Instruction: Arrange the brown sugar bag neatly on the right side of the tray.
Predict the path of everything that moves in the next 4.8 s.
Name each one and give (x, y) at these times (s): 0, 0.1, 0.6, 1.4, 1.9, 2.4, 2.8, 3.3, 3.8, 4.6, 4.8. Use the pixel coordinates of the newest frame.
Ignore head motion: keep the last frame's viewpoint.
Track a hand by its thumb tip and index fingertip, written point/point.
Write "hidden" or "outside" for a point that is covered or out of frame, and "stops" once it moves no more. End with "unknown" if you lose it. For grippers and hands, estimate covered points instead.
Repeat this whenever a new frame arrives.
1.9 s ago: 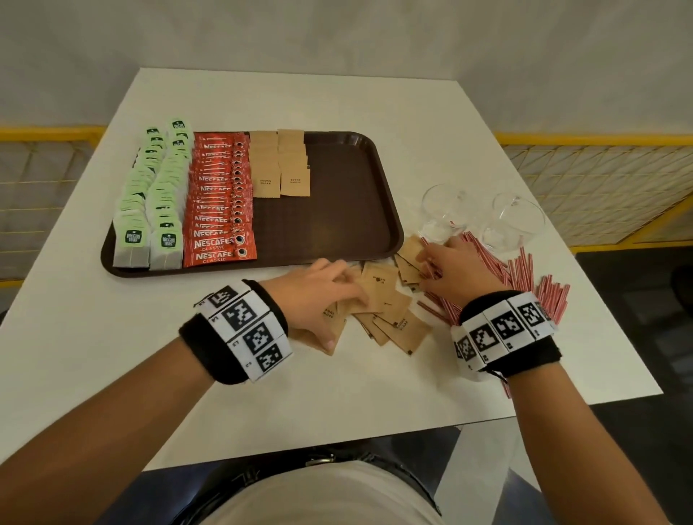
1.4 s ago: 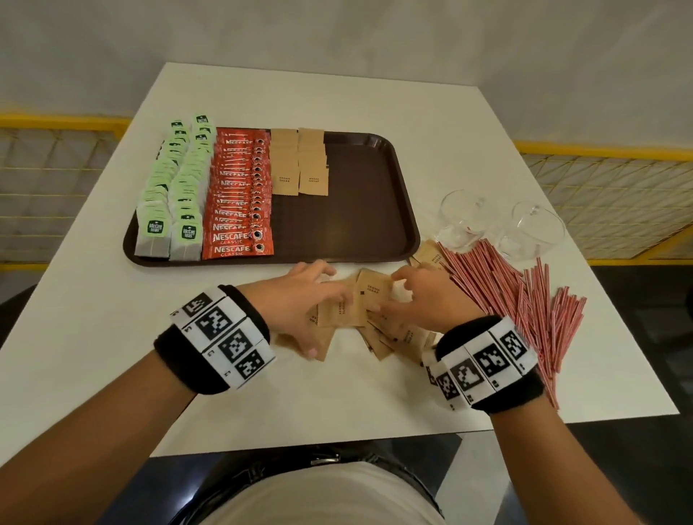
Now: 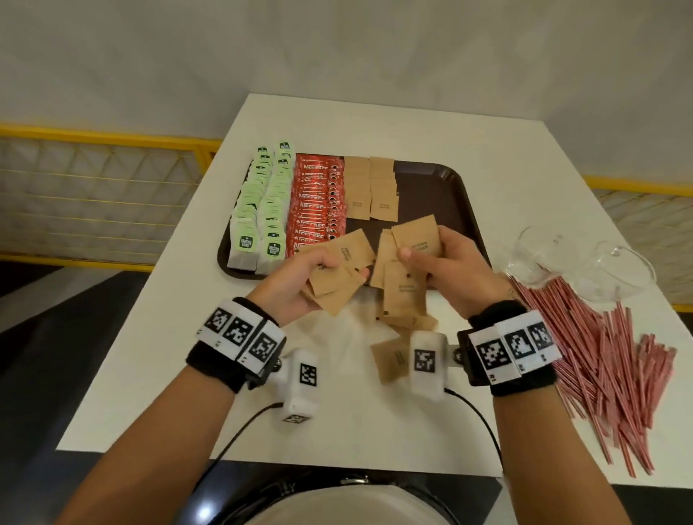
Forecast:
bunch of brown sugar packets: (341, 271) (349, 267) (339, 261) (311, 243) (302, 244) (291, 237) (291, 239) (292, 234) (302, 230) (303, 240) (300, 238)
pair of brown sugar packets: hidden hidden hidden (345, 259) (385, 214) (370, 206) (379, 203) (375, 211) (369, 207) hidden hidden
left hand: (338, 265)/(356, 250) (337, 264)/(352, 245) (341, 259)/(346, 244) (315, 233)/(325, 223) (309, 240)/(306, 220) (295, 233)/(293, 216) (293, 233)/(289, 217) (295, 232)/(292, 216) (310, 230)/(302, 212) (322, 235)/(313, 218) (317, 230)/(315, 215)
right hand: (400, 250)/(402, 232) (379, 241)/(379, 226) (356, 241)/(348, 231) (347, 259)/(337, 248) (389, 218)/(383, 207) (369, 207)/(384, 199) (385, 200)/(393, 198) (389, 216)/(393, 215) (353, 170)/(371, 181) (353, 230)/(343, 215) (354, 230)/(352, 221)

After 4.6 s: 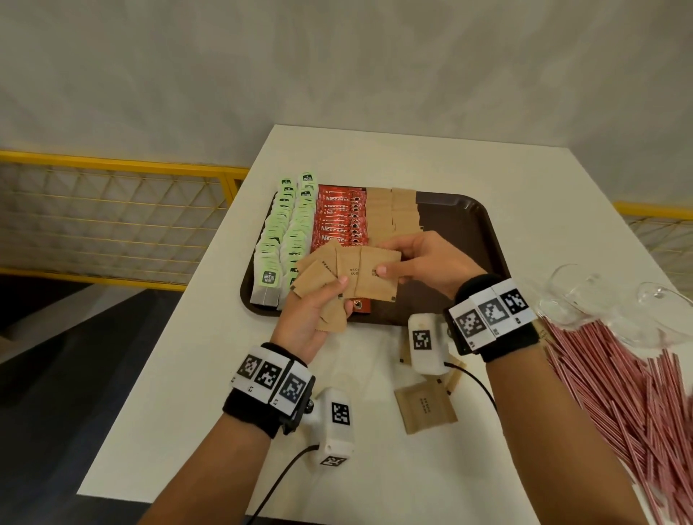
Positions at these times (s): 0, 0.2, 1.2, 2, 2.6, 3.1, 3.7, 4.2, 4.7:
bunch of brown sugar packets: (325, 279) (323, 278) (315, 284) (323, 275) (347, 273) (346, 297) (352, 302) (336, 298) (331, 294)
pair of brown sugar packets: (369, 273) (371, 269) (388, 247) (395, 255) hidden hidden hidden hidden hidden
pair of brown sugar packets: hidden hidden hidden hidden hidden (372, 265) (373, 274) (381, 278) (378, 277)
left hand: (345, 275)/(336, 255) (341, 271)/(338, 254) (330, 275)/(335, 262) (324, 259)/(341, 258) (330, 244)/(358, 242) (336, 248)/(358, 255) (372, 289)/(371, 271) (360, 280)/(361, 270) (359, 278)/(355, 264)
right hand: (377, 271)/(366, 254) (377, 270)/(375, 261) (397, 246)/(402, 231) (402, 259)/(421, 246) (360, 257)/(364, 248) (379, 268)/(375, 248) (370, 272)/(368, 255) (378, 273)/(379, 255) (376, 274)/(379, 255)

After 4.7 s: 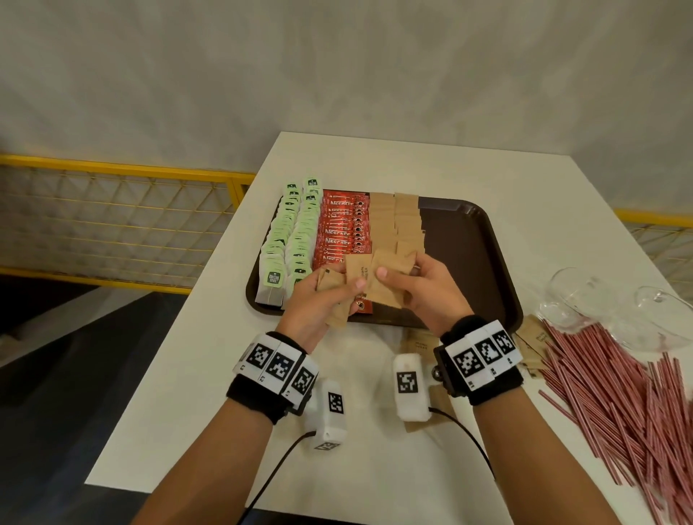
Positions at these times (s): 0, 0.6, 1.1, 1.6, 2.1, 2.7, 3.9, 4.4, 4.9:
bunch of brown sugar packets: (334, 293) (331, 295) (327, 290) (321, 291) (331, 291) (323, 290) (358, 277) (369, 278) (376, 263)
pair of brown sugar packets: (380, 277) (384, 300) (400, 268) (395, 260) (402, 263) (401, 260) hidden hidden hidden
left hand: (361, 278)/(357, 265) (362, 282)/(352, 270) (352, 266)/(349, 260) (339, 261)/(336, 257) (346, 261)/(348, 262) (338, 260)/(338, 259) (355, 271)/(364, 256) (349, 263)/(357, 250) (357, 272)/(349, 258)
right hand: (378, 274)/(381, 256) (381, 305)/(380, 291) (404, 268)/(399, 254) (395, 259)/(410, 245) (413, 266)/(419, 256) (406, 255)/(424, 243) (371, 275)/(372, 269) (378, 278)/(371, 270) (387, 266)/(384, 249)

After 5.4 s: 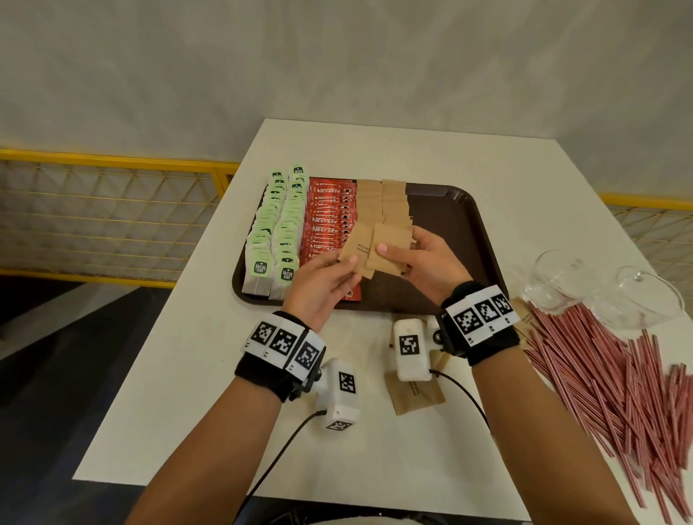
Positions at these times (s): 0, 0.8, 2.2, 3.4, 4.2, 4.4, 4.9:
bunch of brown sugar packets: (377, 249) (381, 254) (387, 260) stops
small pile of brown sugar packets: (521, 320) (521, 320) (521, 320) (529, 340) (577, 350) (576, 356) (573, 371)
pile of red stirrers: (611, 384) (611, 384) (611, 384) (611, 384) outside outside outside
left hand: (356, 258)/(357, 248) (387, 305)/(392, 300) (428, 315)/(406, 269) (471, 400)/(475, 328) (506, 378)/(517, 331) (545, 399)/(544, 334) (571, 399)/(564, 326)
right hand: (377, 251)/(377, 232) (381, 252)/(402, 234) (415, 239)/(426, 226) (500, 348)/(486, 340) (560, 385)/(551, 355) (559, 383)/(549, 352) (583, 383)/(598, 319)

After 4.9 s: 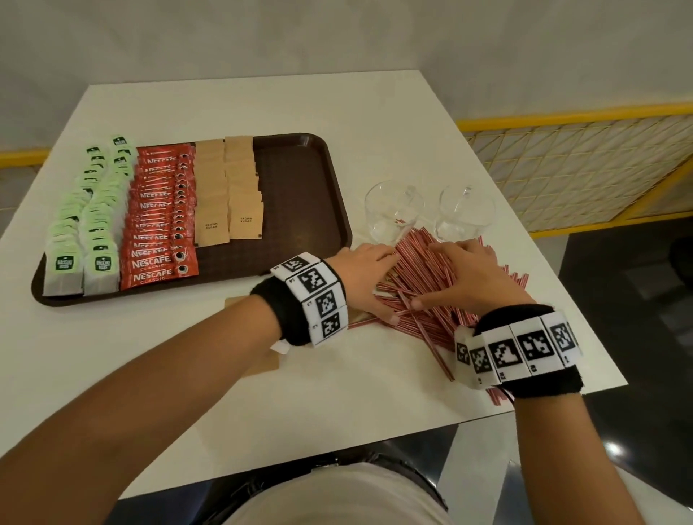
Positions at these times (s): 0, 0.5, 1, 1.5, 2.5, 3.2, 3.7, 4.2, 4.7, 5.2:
bunch of brown sugar packets: (258, 355) (258, 355) (258, 355) (285, 344) (231, 349) (239, 343) (236, 342) (221, 348) (190, 342) (107, 288)
small pile of brown sugar packets: (357, 295) (355, 312) (340, 332) (336, 335) (267, 320) hidden hidden hidden hidden hidden
left hand: (402, 321)/(402, 254) (404, 313)/(396, 275) (383, 287)/(386, 277) (322, 286)/(349, 290) (222, 364)/(270, 292) (233, 380)/(248, 303) (229, 371)/(242, 296) (227, 368)/(222, 315) (209, 344)/(206, 296) (25, 277)/(146, 255)
right hand: (408, 303)/(426, 240) (420, 326)/(406, 278) (428, 318)/(408, 273) (424, 303)/(383, 278) (319, 364)/(302, 302) (270, 361)/(269, 303) (253, 364)/(276, 280) (221, 374)/(233, 315) (211, 353)/(207, 324) (126, 291)/(139, 260)

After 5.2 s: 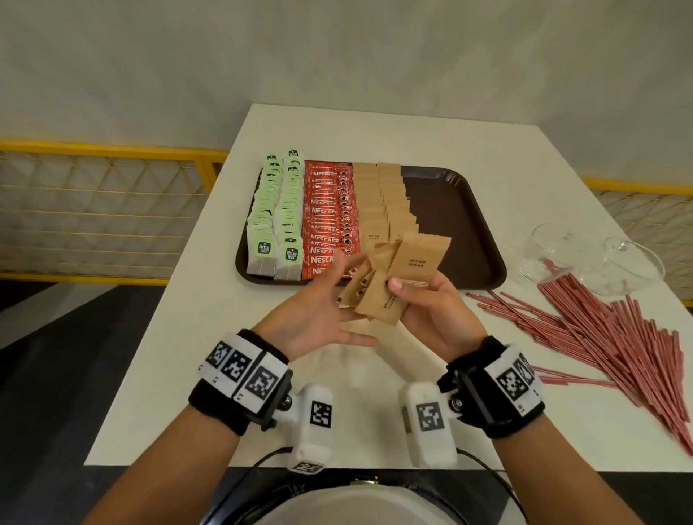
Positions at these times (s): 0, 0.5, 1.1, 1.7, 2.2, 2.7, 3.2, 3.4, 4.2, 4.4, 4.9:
bunch of brown sugar packets: (396, 277) (342, 281) (352, 289) (370, 291) (359, 260) (358, 257) (339, 253) (331, 256) (320, 254) stops
pair of brown sugar packets: hidden hidden hidden hidden hidden hidden (385, 270) (386, 260) (389, 234) (409, 233) (402, 245)
left hand: (355, 257)/(381, 255) (346, 259)/(368, 260) (362, 264)/(392, 254) (392, 261)/(395, 253) (357, 243)/(367, 241) (362, 258)/(363, 245) (357, 253)/(360, 236) (359, 256)/(356, 236) (332, 247)/(324, 232) (335, 247)/(327, 234) (338, 246)/(331, 235)
right hand: (386, 282)/(372, 259) (326, 303)/(340, 218) (328, 308)/(324, 257) (356, 243)/(343, 260) (363, 259)/(366, 248) (378, 251)/(375, 242) (378, 272)/(371, 263) (383, 262)/(378, 251) (394, 234)/(400, 228) (411, 234)/(417, 231) (399, 245)/(432, 248)

